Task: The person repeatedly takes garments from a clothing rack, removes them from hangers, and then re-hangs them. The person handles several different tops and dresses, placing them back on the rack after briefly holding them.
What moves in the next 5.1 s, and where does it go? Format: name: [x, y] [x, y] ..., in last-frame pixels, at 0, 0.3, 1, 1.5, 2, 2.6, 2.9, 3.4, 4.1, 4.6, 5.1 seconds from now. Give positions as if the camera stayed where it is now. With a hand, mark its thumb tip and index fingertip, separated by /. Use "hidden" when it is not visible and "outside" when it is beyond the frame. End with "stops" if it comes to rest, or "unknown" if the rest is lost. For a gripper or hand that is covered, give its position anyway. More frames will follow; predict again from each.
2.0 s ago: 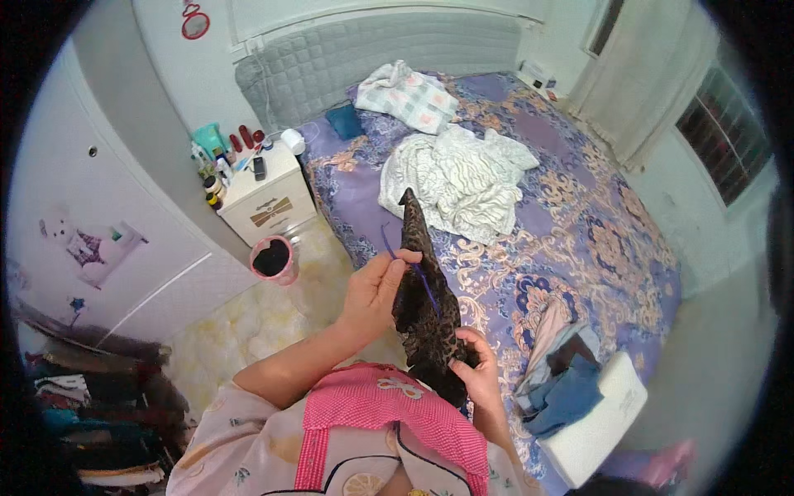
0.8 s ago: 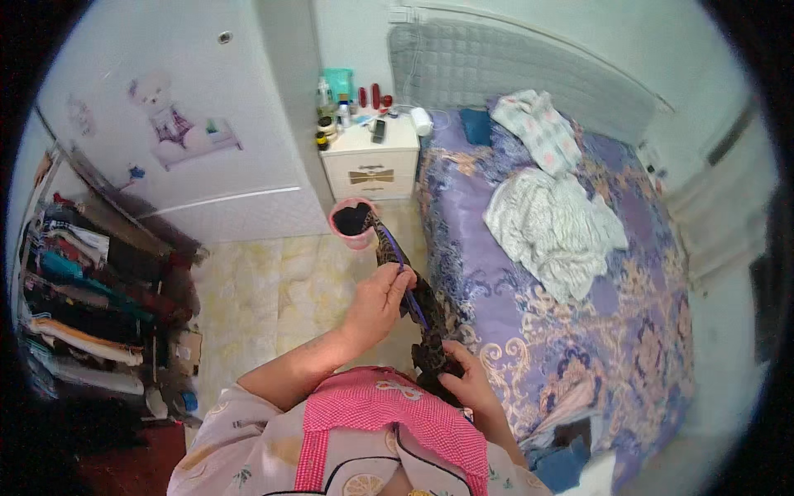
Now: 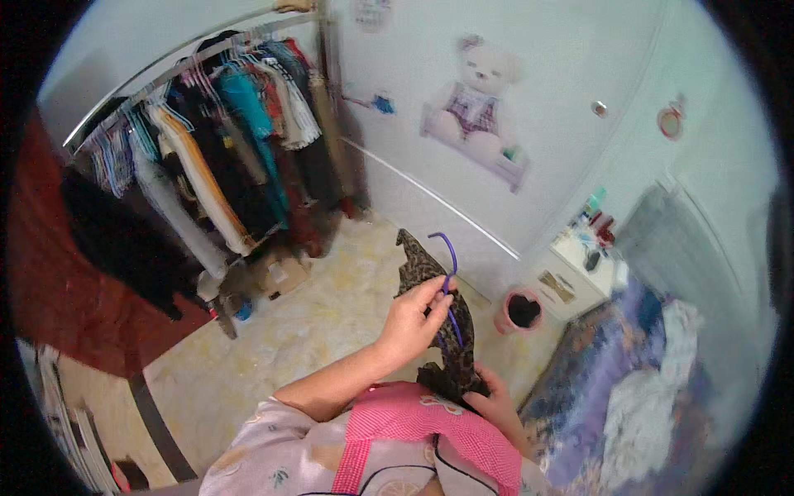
leopard-print top on purple hanger: [444, 320] [369, 273] [316, 154] [290, 121] [242, 106] [206, 80] [219, 87] [211, 73] stops
left hand: [446, 300]/[449, 285] [367, 259]/[366, 243] [323, 154]/[318, 144] [288, 131]/[281, 121] [247, 122]/[234, 120] [231, 129]/[218, 126] [236, 128]/[233, 121] [226, 124]/[223, 116] [222, 125]/[223, 119] [226, 125]/[228, 119] [230, 115]/[231, 110]
right hand: [464, 396]/[466, 367] [430, 344]/[423, 316] [377, 214]/[365, 201] [334, 178]/[325, 164] [278, 135]/[276, 125] [234, 83]/[234, 80] [245, 89]/[247, 89] [237, 87]/[235, 74] [218, 100]/[218, 100] [223, 94]/[220, 94] [229, 93]/[228, 90]

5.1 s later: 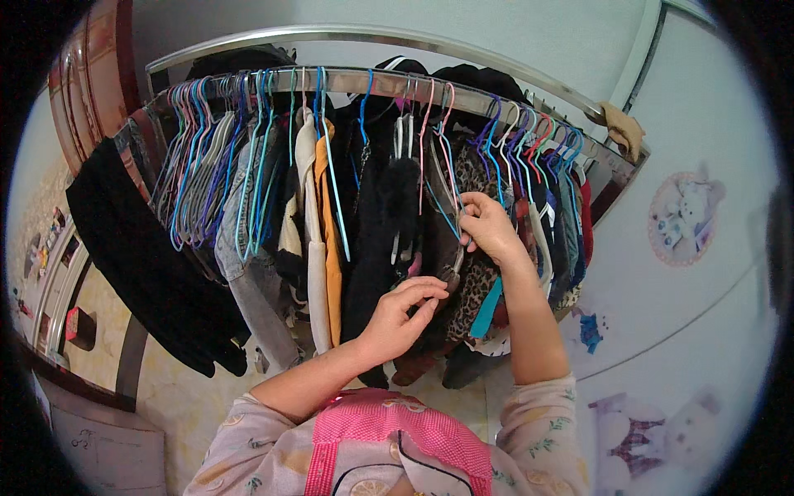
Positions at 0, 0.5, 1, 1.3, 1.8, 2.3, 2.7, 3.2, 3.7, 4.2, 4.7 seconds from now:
taupe satin blouse on pink hanger: [447, 260] [447, 260] [447, 260] [447, 260] [445, 273] [455, 257] [519, 269] [543, 359] [503, 401] outside hidden
empty light-blue hanger: [449, 188] [456, 174] [456, 162] [444, 178] [446, 170] [437, 171] [445, 165] [491, 204] [491, 204] hidden hidden
left hand: [436, 304]/[444, 296] [439, 306]/[449, 299] [438, 303]/[448, 294] [437, 268]/[436, 233] [460, 212]/[440, 192] [449, 216]/[439, 196] [448, 209]/[434, 189] [474, 252]/[452, 212] [540, 440]/[557, 433] outside unknown
right hand: [459, 219]/[459, 202] [466, 197]/[467, 168] [483, 193]/[481, 173] [444, 224]/[438, 202] [452, 195]/[459, 176] [461, 174]/[454, 170] [533, 247]/[524, 238] [604, 402]/[598, 391] [515, 481]/[517, 472] outside unknown

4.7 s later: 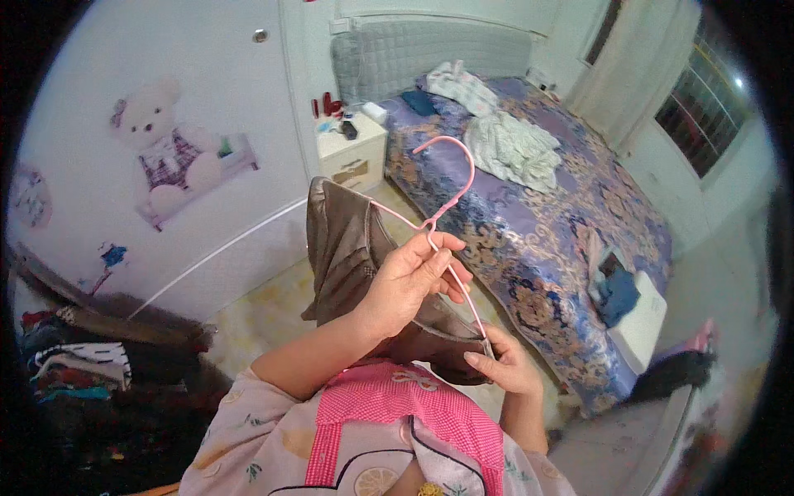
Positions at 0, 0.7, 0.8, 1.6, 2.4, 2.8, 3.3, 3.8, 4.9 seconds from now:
taupe satin blouse on pink hanger: [385, 298] [564, 305] [568, 302] [596, 218] [608, 201] [605, 198] [591, 199] [577, 199] [455, 299]
left hand: [443, 255]/[460, 246] [595, 253]/[598, 244] [598, 252]/[601, 245] [617, 173]/[619, 181] [624, 162]/[624, 166] [618, 169]/[618, 165] [597, 172]/[595, 163] [578, 170]/[575, 157] [422, 280]/[399, 258]
right hand: [469, 356]/[464, 334] [571, 342]/[566, 334] [573, 340]/[568, 334] [599, 259]/[589, 247] [623, 229]/[614, 220] [613, 226]/[605, 216] [602, 219]/[594, 206] [593, 212]/[583, 205] [473, 240]/[436, 238]

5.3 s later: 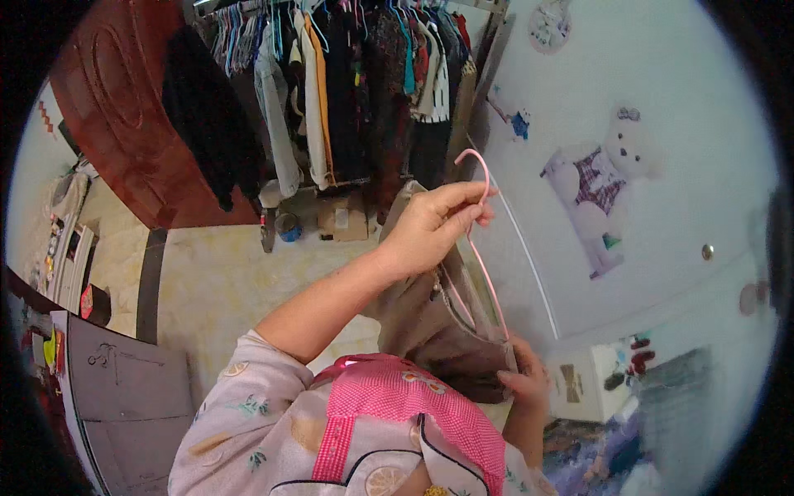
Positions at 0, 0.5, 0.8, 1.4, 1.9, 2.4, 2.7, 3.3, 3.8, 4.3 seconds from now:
taupe satin blouse on pink hanger: [437, 310] [449, 159] [465, 100] [442, 79] [446, 67] [438, 17] [435, 32] [429, 27] [398, 0] [398, 0]
left hand: [480, 212]/[492, 192] [442, 125]/[442, 106] [422, 137]/[386, 103] [393, 107]/[398, 111] [394, 117]/[387, 102] [404, 91]/[389, 73] [410, 77]/[395, 56] [400, 74]/[386, 59] [393, 77]/[385, 56] [378, 67]/[371, 45]
right hand: [502, 378]/[496, 337] [513, 231]/[499, 214] [584, 153]/[563, 133] [587, 98]/[575, 95] [578, 99]/[570, 96] [520, 91]/[517, 82] [483, 78]/[474, 75] [468, 41]/[460, 41] [412, 39]/[420, 36] [413, 11]/[420, 12]

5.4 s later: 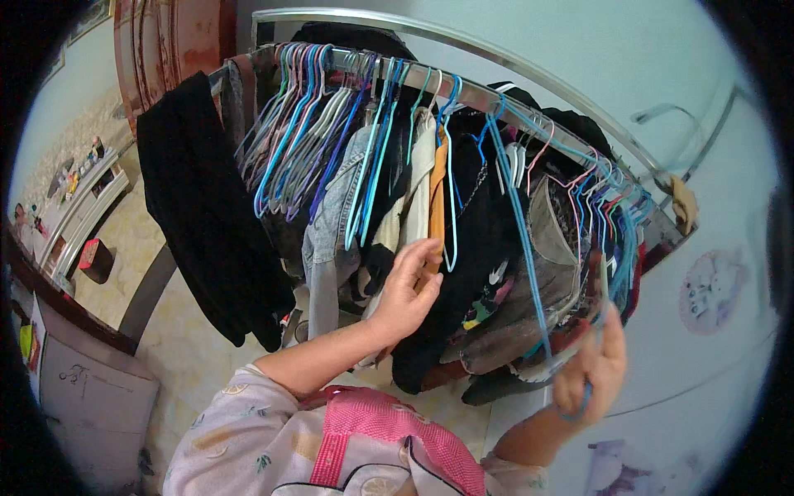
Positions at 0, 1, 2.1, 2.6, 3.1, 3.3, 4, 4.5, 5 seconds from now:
empty light-blue hanger: [564, 248] [411, 145] [392, 164] [392, 164] [392, 164] [392, 164] hidden hidden hidden
black floral top on pink hanger: [486, 300] hidden hidden [488, 303] [516, 306] [515, 328] [486, 449] [476, 484] [466, 484]
left hand: [438, 277]/[439, 242] [386, 259]/[355, 207] [396, 277]/[382, 232] [434, 302]/[441, 294] [437, 301]/[444, 295] [447, 313]/[455, 309] [505, 426]/[521, 428] [553, 488]/[572, 483] outside
right hand: [590, 357]/[606, 298] [409, 165]/[417, 145] [390, 203]/[397, 187] [515, 221]/[509, 210] [568, 220]/[562, 216] [582, 282]/[576, 277] outside outside outside

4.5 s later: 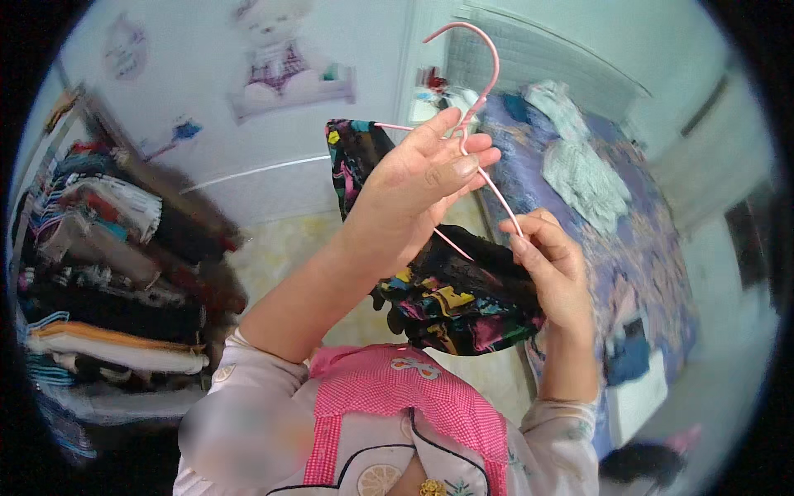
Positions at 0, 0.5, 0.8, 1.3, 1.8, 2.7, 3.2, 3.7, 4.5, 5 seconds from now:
black floral top on pink hanger: [440, 273] [425, 252] [439, 243] [520, 207] [561, 210] [578, 208] [559, 200] [509, 188] [329, 224] [255, 257]
left hand: [463, 152]/[464, 115] [483, 159]/[503, 136] [479, 180]/[488, 174] [542, 160]/[538, 155] [570, 174]/[570, 169] [591, 174]/[591, 179] [567, 151]/[567, 169] [498, 136]/[503, 157] [270, 181]/[293, 182] [224, 227]/[198, 221]
right hand: [514, 244]/[506, 229] [510, 287]/[517, 281] [460, 295]/[483, 273] [513, 266]/[535, 241] [554, 256]/[573, 238] [573, 260]/[577, 243] [556, 257]/[553, 239] [525, 240]/[519, 227] [381, 252]/[357, 228] [315, 235]/[288, 232]

